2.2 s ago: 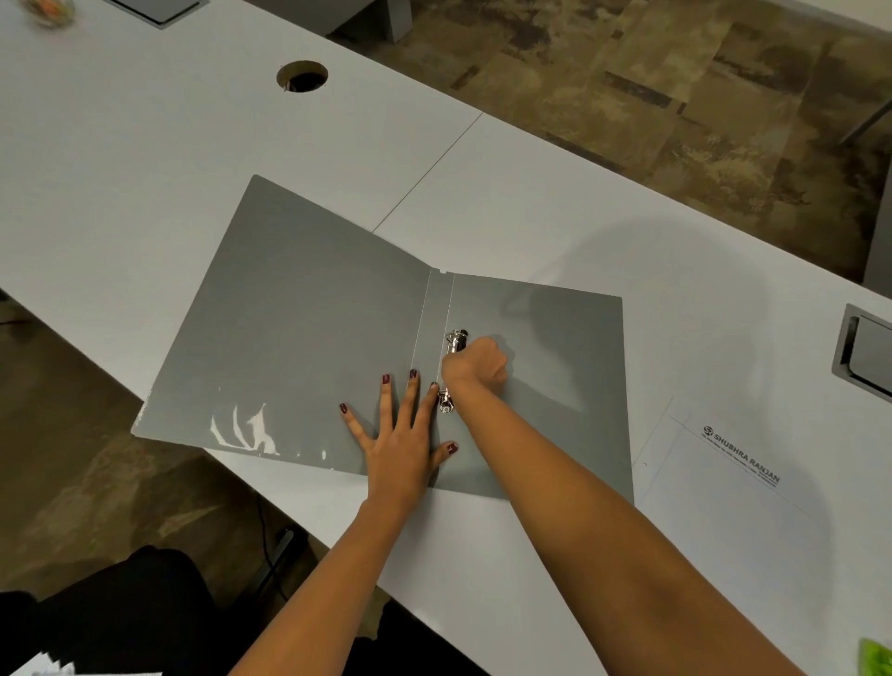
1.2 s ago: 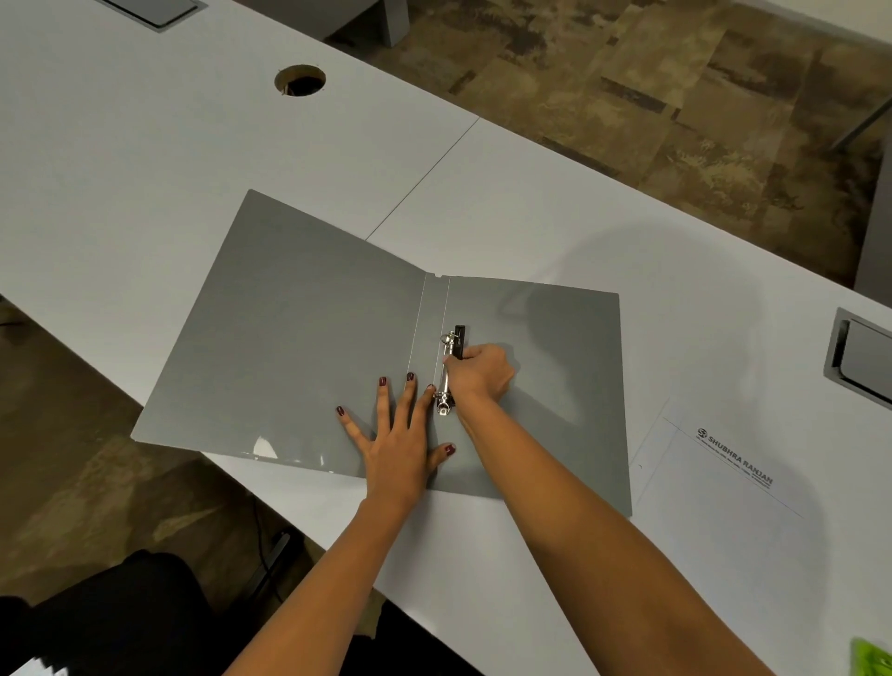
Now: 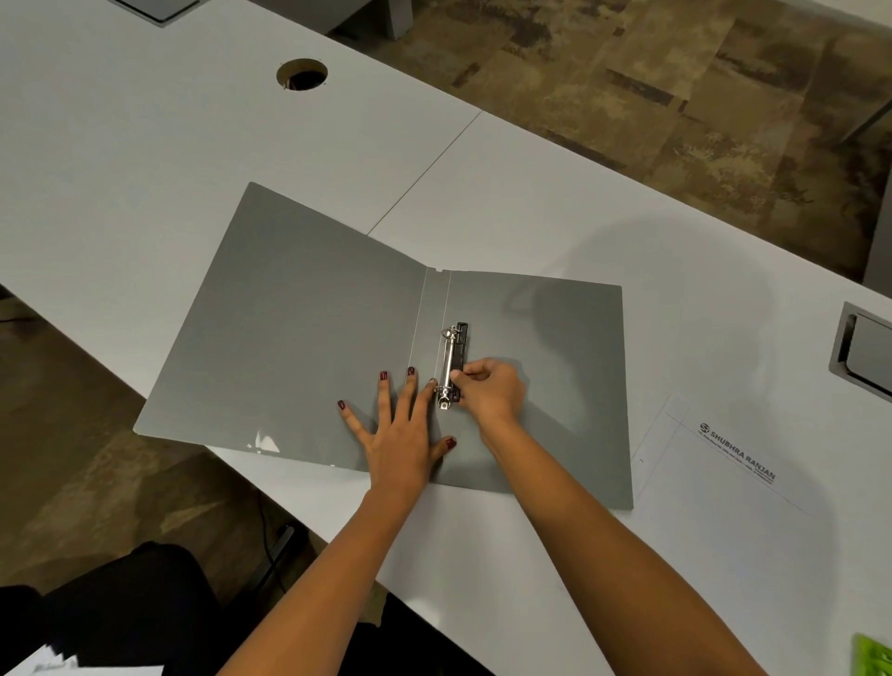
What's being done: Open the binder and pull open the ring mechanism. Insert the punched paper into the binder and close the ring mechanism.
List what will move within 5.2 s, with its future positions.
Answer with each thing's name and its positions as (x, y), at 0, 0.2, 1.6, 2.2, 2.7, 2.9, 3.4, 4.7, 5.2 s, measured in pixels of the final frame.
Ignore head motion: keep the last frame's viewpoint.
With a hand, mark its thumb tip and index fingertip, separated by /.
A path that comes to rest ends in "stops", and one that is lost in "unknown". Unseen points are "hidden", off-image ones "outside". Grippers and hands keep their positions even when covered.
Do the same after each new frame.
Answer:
punched white letterhead sheets: (708, 527) (708, 527) (708, 527) (708, 527) (708, 527) (708, 527) (708, 527) (687, 546) (795, 512)
left hand: (454, 434)/(427, 374) (454, 434)/(425, 374) (428, 388)/(439, 381) (421, 380)/(438, 383) (423, 386)/(437, 382) (441, 423)/(435, 370) (459, 432)/(442, 375) (447, 439)/(440, 384) (455, 452)/(447, 394)
right hand: (450, 376)/(457, 374) (449, 374)/(455, 372) (449, 390)/(447, 390) (459, 395)/(456, 397) (462, 399)/(458, 394) (482, 398)/(476, 381) (678, 483)/(677, 460) (736, 621)/(767, 633) outside

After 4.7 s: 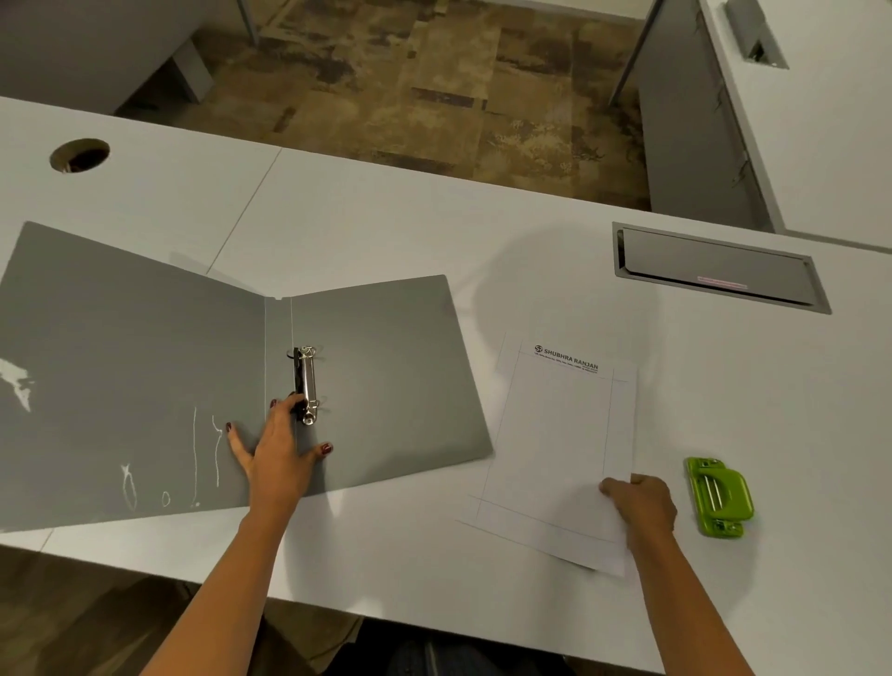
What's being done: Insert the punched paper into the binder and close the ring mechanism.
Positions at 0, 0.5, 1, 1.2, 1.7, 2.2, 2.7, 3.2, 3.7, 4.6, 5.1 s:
gray ring binder: (280, 390) (289, 398) (311, 415) (307, 411) (308, 418) stops
punched white letterhead sheets: (557, 449) (587, 382) (438, 374) (419, 390) (410, 393) (414, 395) (417, 397) stops
left hand: (328, 445)/(303, 398) (338, 453)/(312, 404) (326, 455)/(328, 422) (316, 440)/(319, 411) (325, 387)/(330, 383) (339, 372)/(336, 381) (347, 376)/(345, 390) (344, 378)/(340, 385) (341, 433)/(339, 441) (357, 440)/(352, 442) (323, 447)/(318, 443)
right hand: (601, 488)/(628, 487) (652, 400)/(661, 386) (512, 380)/(520, 361) (483, 395)/(491, 373) (468, 393)/(481, 374) (466, 393)/(482, 376) (470, 398)/(484, 381) (473, 402)/(487, 386) (468, 407)/(485, 388) (474, 406)/(488, 387) (476, 407)/(492, 388)

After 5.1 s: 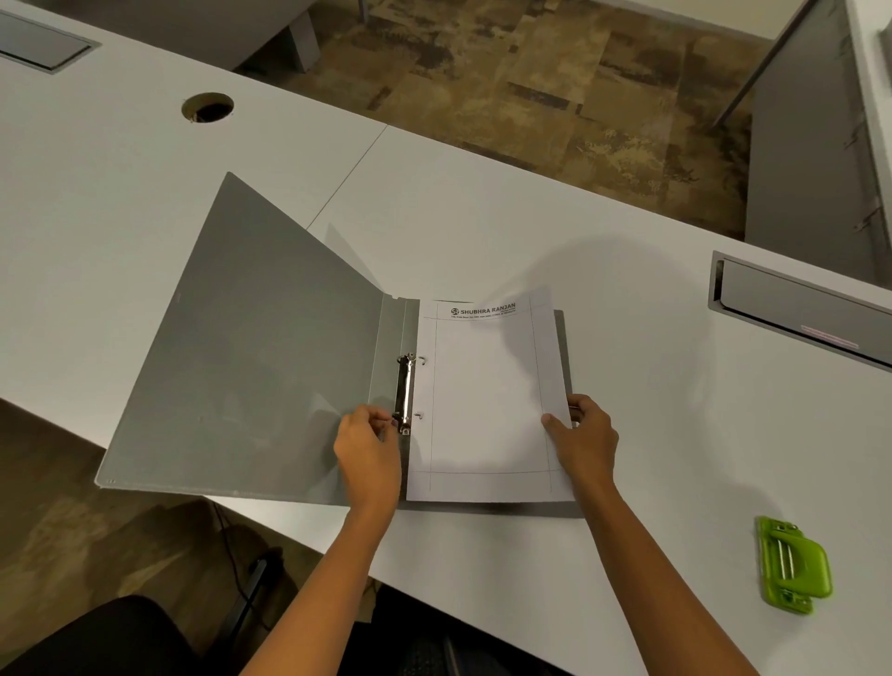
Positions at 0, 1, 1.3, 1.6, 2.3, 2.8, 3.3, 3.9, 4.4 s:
left hand: (390, 421)/(386, 417) (384, 417)/(393, 410) (382, 417)/(393, 409) (382, 419)/(395, 411) (384, 416)/(394, 401) (399, 401)/(394, 395) (400, 397)/(396, 391) (415, 393)/(410, 389) (427, 397)/(416, 384)
right hand: (547, 414)/(564, 399) (418, 416)/(421, 409) (417, 420)/(423, 415) (414, 419)/(420, 417) (414, 420)/(416, 412) (452, 430)/(448, 415) stops

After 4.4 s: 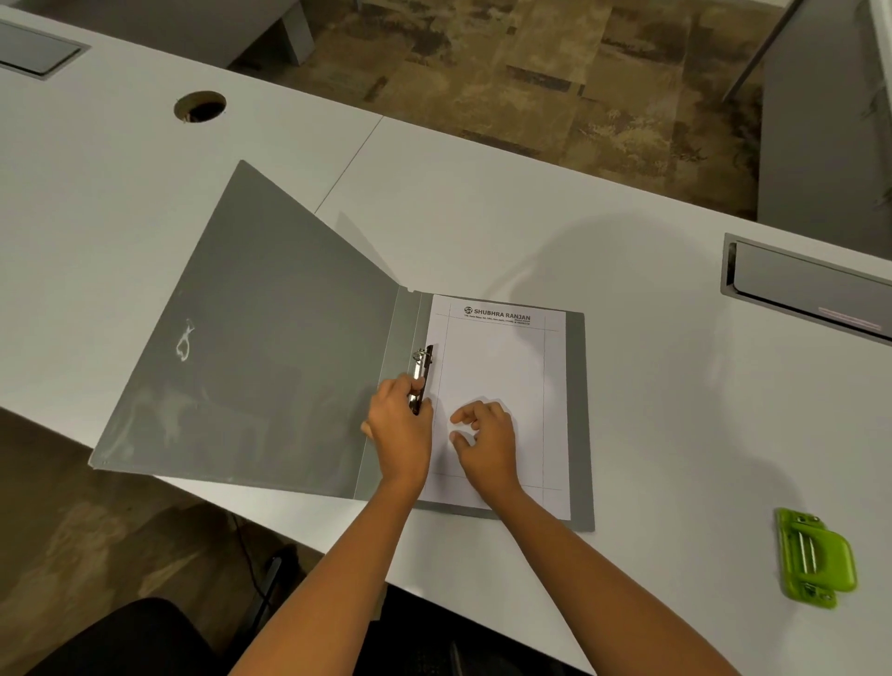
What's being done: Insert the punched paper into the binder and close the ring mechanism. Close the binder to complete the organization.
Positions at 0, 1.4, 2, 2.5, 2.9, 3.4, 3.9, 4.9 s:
gray ring binder: (392, 389) (387, 394) (386, 392) (385, 391) (385, 408) stops
left hand: (431, 396)/(420, 383) (444, 413)/(412, 392) (416, 400)/(416, 380) stops
right hand: (454, 426)/(456, 414) (452, 431)/(454, 417) (413, 399)/(435, 395) (541, 448)/(580, 429) (541, 439)/(567, 446) (532, 435)/(569, 438) (545, 441)/(586, 440) (568, 418)/(576, 417)

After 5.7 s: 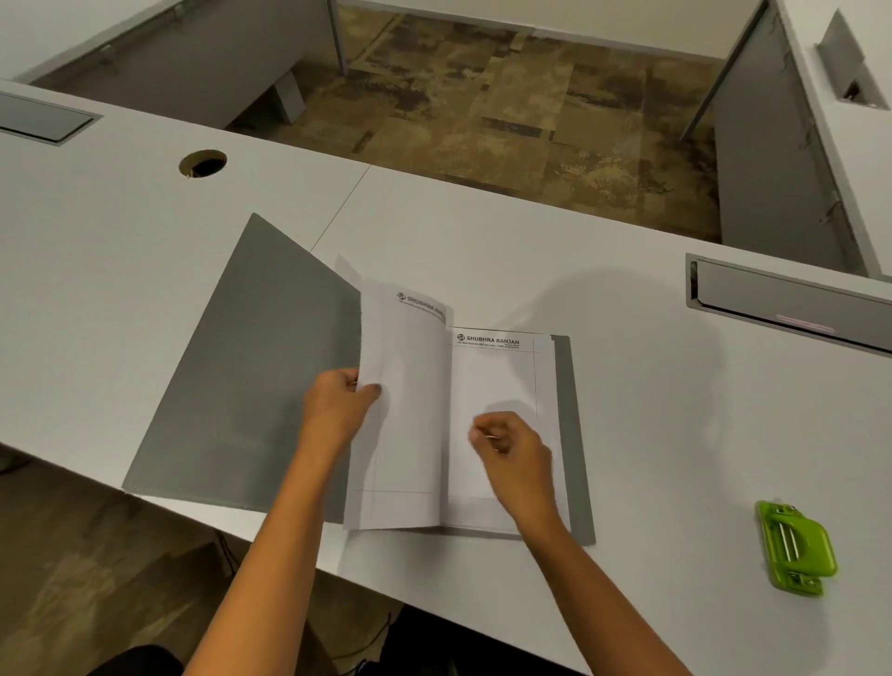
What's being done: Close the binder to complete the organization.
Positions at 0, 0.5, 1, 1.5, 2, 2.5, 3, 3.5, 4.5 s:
left hand: (375, 388)/(379, 385) (359, 381)/(366, 371) (363, 383)/(366, 370) (365, 381)/(368, 367) (375, 365)/(386, 355) (377, 369)/(366, 386) (375, 371)/(368, 385) (376, 376)/(359, 364) (389, 389)/(397, 359)
right hand: (472, 428)/(475, 420) (524, 473)/(572, 474) (544, 466)/(569, 463) (563, 454)/(572, 457) (439, 403)/(453, 399) (475, 420)/(474, 416) (526, 473)/(574, 473) (534, 460)/(557, 450) (450, 439)/(463, 439)

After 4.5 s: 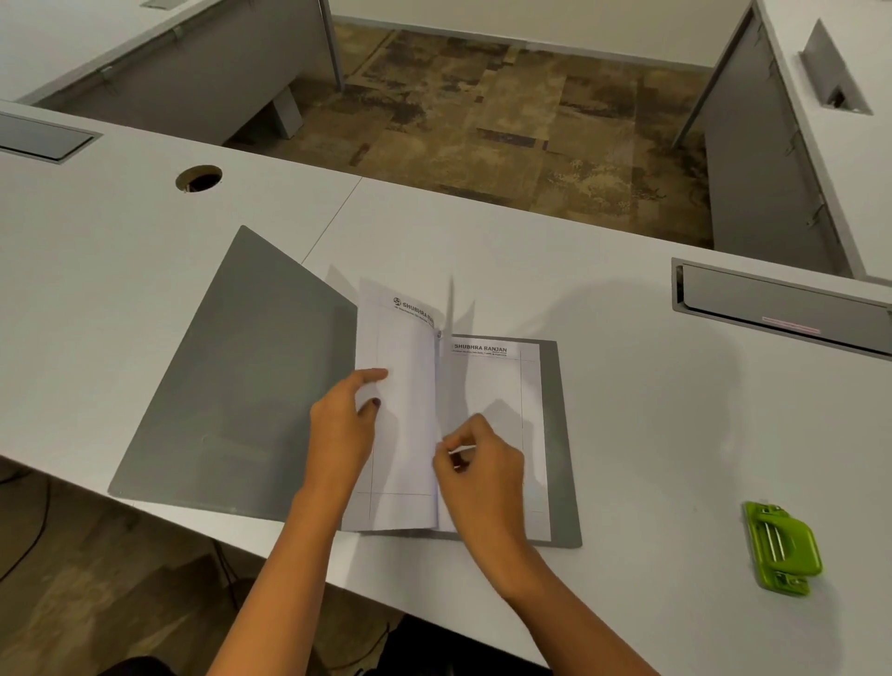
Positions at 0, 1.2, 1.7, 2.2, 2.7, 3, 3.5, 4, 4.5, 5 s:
punched white letterhead sheets: (440, 425) (439, 429) (437, 423) (419, 410) (422, 412) (470, 411) (483, 429) (487, 436) stops
left hand: (373, 394)/(381, 365) (371, 386)/(345, 351) (384, 382)/(360, 330) (399, 365)/(393, 337) (417, 372)/(388, 321) (472, 391)/(439, 336) (403, 440)/(393, 415) (405, 450)/(399, 422) (411, 458)/(398, 419) (415, 458)/(400, 418)
right hand: (431, 443)/(443, 442) (521, 450)/(533, 455) (490, 409)/(502, 410) (418, 405)/(425, 408) (423, 386)/(445, 371) (471, 380)/(481, 365) (536, 418)/(544, 397) (540, 439)/(548, 421) (546, 446)/(561, 425) (439, 466)/(460, 422)

